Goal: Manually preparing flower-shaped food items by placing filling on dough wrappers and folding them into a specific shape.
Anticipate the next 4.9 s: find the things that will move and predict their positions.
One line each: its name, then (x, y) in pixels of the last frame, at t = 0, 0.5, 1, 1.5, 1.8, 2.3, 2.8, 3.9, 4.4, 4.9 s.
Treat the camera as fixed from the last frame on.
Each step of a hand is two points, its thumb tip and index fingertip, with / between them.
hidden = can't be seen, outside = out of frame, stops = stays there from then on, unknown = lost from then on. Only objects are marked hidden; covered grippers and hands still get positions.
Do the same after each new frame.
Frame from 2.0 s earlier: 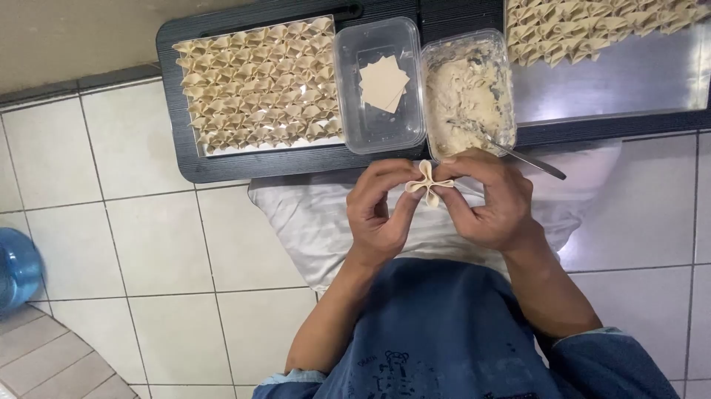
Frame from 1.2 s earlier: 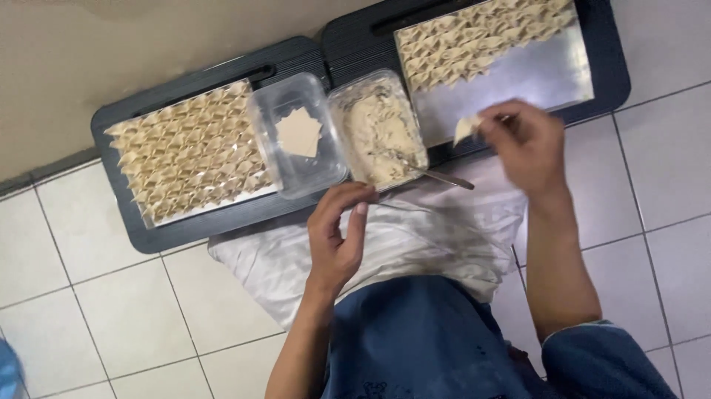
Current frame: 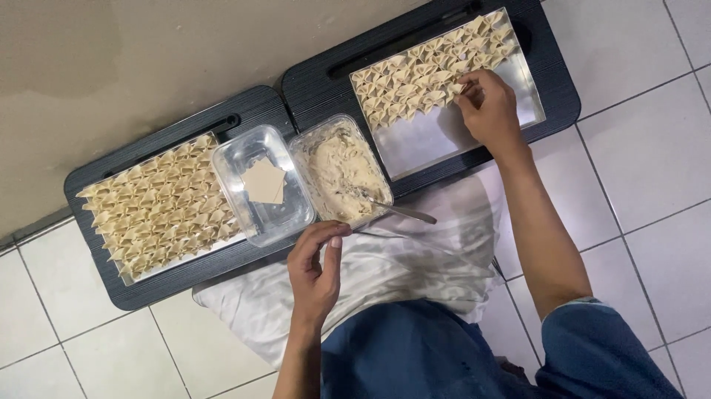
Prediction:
metal fork: (391, 207) (391, 207) (391, 207) (391, 207) (391, 207) (398, 208) (384, 187) (387, 170) (387, 171) (400, 165)
square dough wrapper: (264, 182) (264, 182) (264, 182) (264, 182) (270, 183) (267, 193) (289, 220) (301, 223) (296, 227) (301, 224)
left hand: (339, 239)/(348, 232) (339, 242)/(347, 233) (305, 234)/(306, 224) (289, 193)/(262, 178) (287, 193)/(259, 178) (268, 194)/(263, 190) (292, 217)/(293, 211) (305, 222)/(307, 217) stops
right hand: (461, 100)/(461, 83) (457, 98)/(457, 82) (507, 110)/(508, 94) (479, 165)/(477, 155) (443, 191)/(434, 180) (417, 213)/(412, 196) (418, 168)/(403, 172) (419, 146)/(403, 155) (406, 153)/(403, 163) (431, 141)/(420, 150)

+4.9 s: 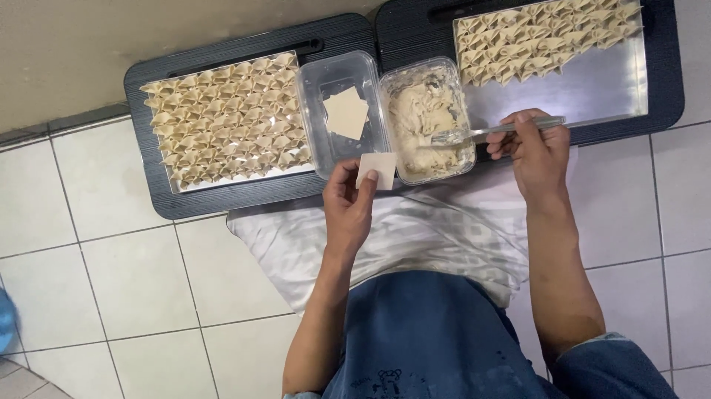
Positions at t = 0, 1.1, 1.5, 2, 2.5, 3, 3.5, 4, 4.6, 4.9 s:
metal fork: (493, 131) (485, 129) (494, 129) (505, 129) (523, 131) (530, 131) (525, 142) (498, 161) (490, 180) (490, 185)
square dough wrapper: (377, 171) (375, 172) (376, 169) (377, 168) (375, 173) (374, 169) (392, 169) (408, 177) (393, 175) (391, 177)
left hand: (373, 172)/(373, 167) (372, 174)/(374, 160) (370, 171)/(373, 160) (368, 167)/(374, 162) (362, 173)/(366, 166) (360, 174)/(367, 169) (377, 175)/(384, 174) (390, 182)/(402, 183) (378, 185)/(390, 181) (375, 188)/(387, 186)
right hand: (523, 114)/(506, 123) (504, 113)/(489, 125) (517, 114)/(500, 122) (530, 114)/(512, 123) (548, 120)/(536, 123) (561, 122)/(549, 123) (564, 129)/(550, 133) (534, 148)/(520, 152) (527, 186)/(515, 180) (521, 192)/(508, 187)

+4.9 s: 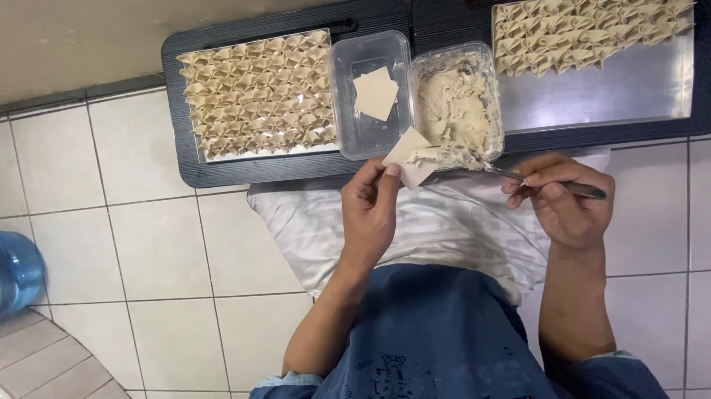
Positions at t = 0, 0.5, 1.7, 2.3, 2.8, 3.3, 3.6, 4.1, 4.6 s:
metal fork: (515, 175) (508, 174) (504, 185) (501, 185) (501, 183) (494, 184) (495, 179) (502, 182) (505, 189)
right hand: (547, 188)/(534, 181) (532, 182)/(518, 172) (526, 193)/(512, 187) (510, 201)/(500, 179) (540, 199)/(513, 186) (521, 196)/(504, 188) (520, 198)/(507, 180) (532, 194)/(517, 186) (531, 199)/(512, 193)

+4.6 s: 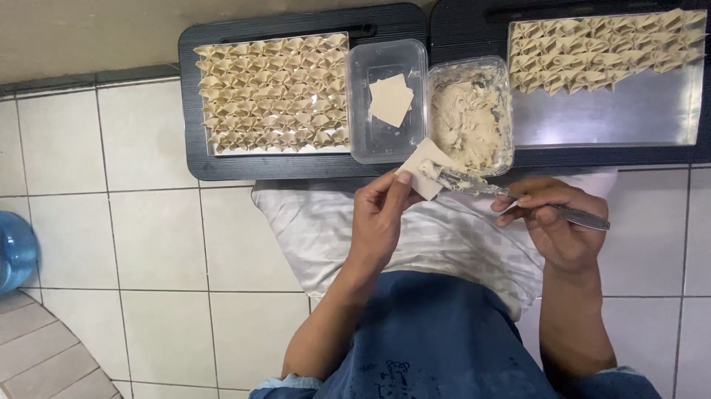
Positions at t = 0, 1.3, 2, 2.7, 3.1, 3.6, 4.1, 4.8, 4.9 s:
metal fork: (520, 201) (502, 203) (502, 202) (505, 197) (513, 199) (513, 197) (508, 207) (506, 200) (509, 199)
square dough wrapper: (427, 170) (409, 175) (415, 177) (412, 175) (417, 178) (413, 173) (415, 176) (408, 173) (409, 173)
left hand: (407, 179)/(425, 176) (389, 179)/(414, 175) (396, 183)/(420, 182) (395, 184)/(417, 189) (400, 185)/(418, 187) (396, 182)/(419, 180) (398, 185)/(414, 195) (390, 183)/(410, 193) (388, 183)/(410, 194)
right hand: (546, 212)/(527, 205) (531, 216)/(513, 204) (533, 212)/(513, 206) (525, 216)/(512, 191) (541, 207)/(524, 199) (528, 204)/(516, 191) (523, 220)/(512, 209) (525, 212)/(510, 201) (527, 212)/(517, 189)

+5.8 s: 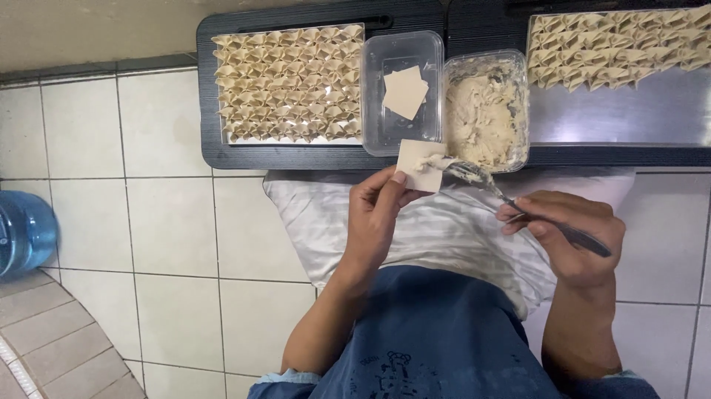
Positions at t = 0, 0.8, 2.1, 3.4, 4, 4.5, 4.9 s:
metal fork: (520, 209) (522, 219) (549, 146) (521, 165) (526, 183) (519, 185) (517, 189)
left hand: (400, 177)/(420, 167) (394, 165)/(415, 160) (405, 166)/(422, 157) (415, 169)/(429, 163) (408, 170)/(425, 166) (408, 166)/(420, 188) (404, 168)/(424, 163)
right hand: (526, 227)/(521, 205) (541, 243)/(532, 227) (564, 143)/(557, 141) (546, 162)/(538, 158) (549, 193)/(536, 181) (541, 199)/(532, 189) (532, 205)/(525, 181)

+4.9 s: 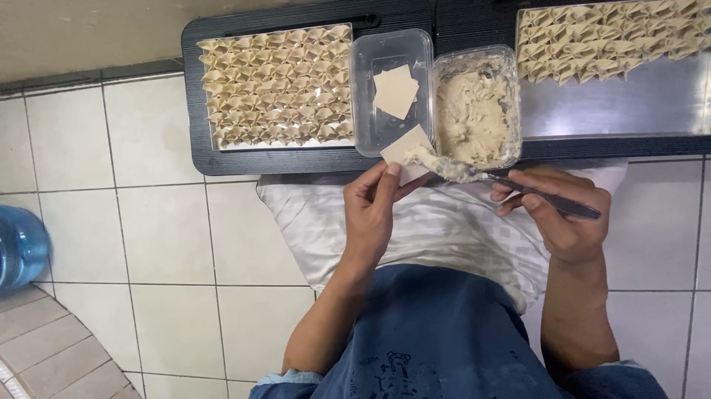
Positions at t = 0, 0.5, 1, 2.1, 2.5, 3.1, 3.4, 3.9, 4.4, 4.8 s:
metal fork: (509, 184) (520, 194) (513, 195) (519, 201) (521, 202) (514, 207) (509, 199) (509, 192) (523, 202) (525, 204)
square dough wrapper: (410, 155) (415, 163) (413, 164) (416, 164) (415, 162) (416, 164) (415, 162) (414, 163) (423, 166) (424, 168)
left hand: (395, 168)/(415, 162) (396, 171)/(415, 166) (395, 172)/(413, 164) (398, 171)/(417, 170) (395, 174)/(417, 169) (397, 171)/(417, 181) (399, 174)/(422, 172) (394, 175)/(403, 199) (399, 178)/(420, 172) (401, 179)/(425, 173)
right hand: (525, 200)/(516, 176) (536, 205)/(524, 192) (518, 211)/(511, 187) (527, 215)/(519, 198) (526, 215)/(518, 191) (524, 220)/(514, 203) (533, 221)/(513, 201) (524, 211)/(513, 194) (531, 215)/(524, 199) (530, 213)/(522, 205)

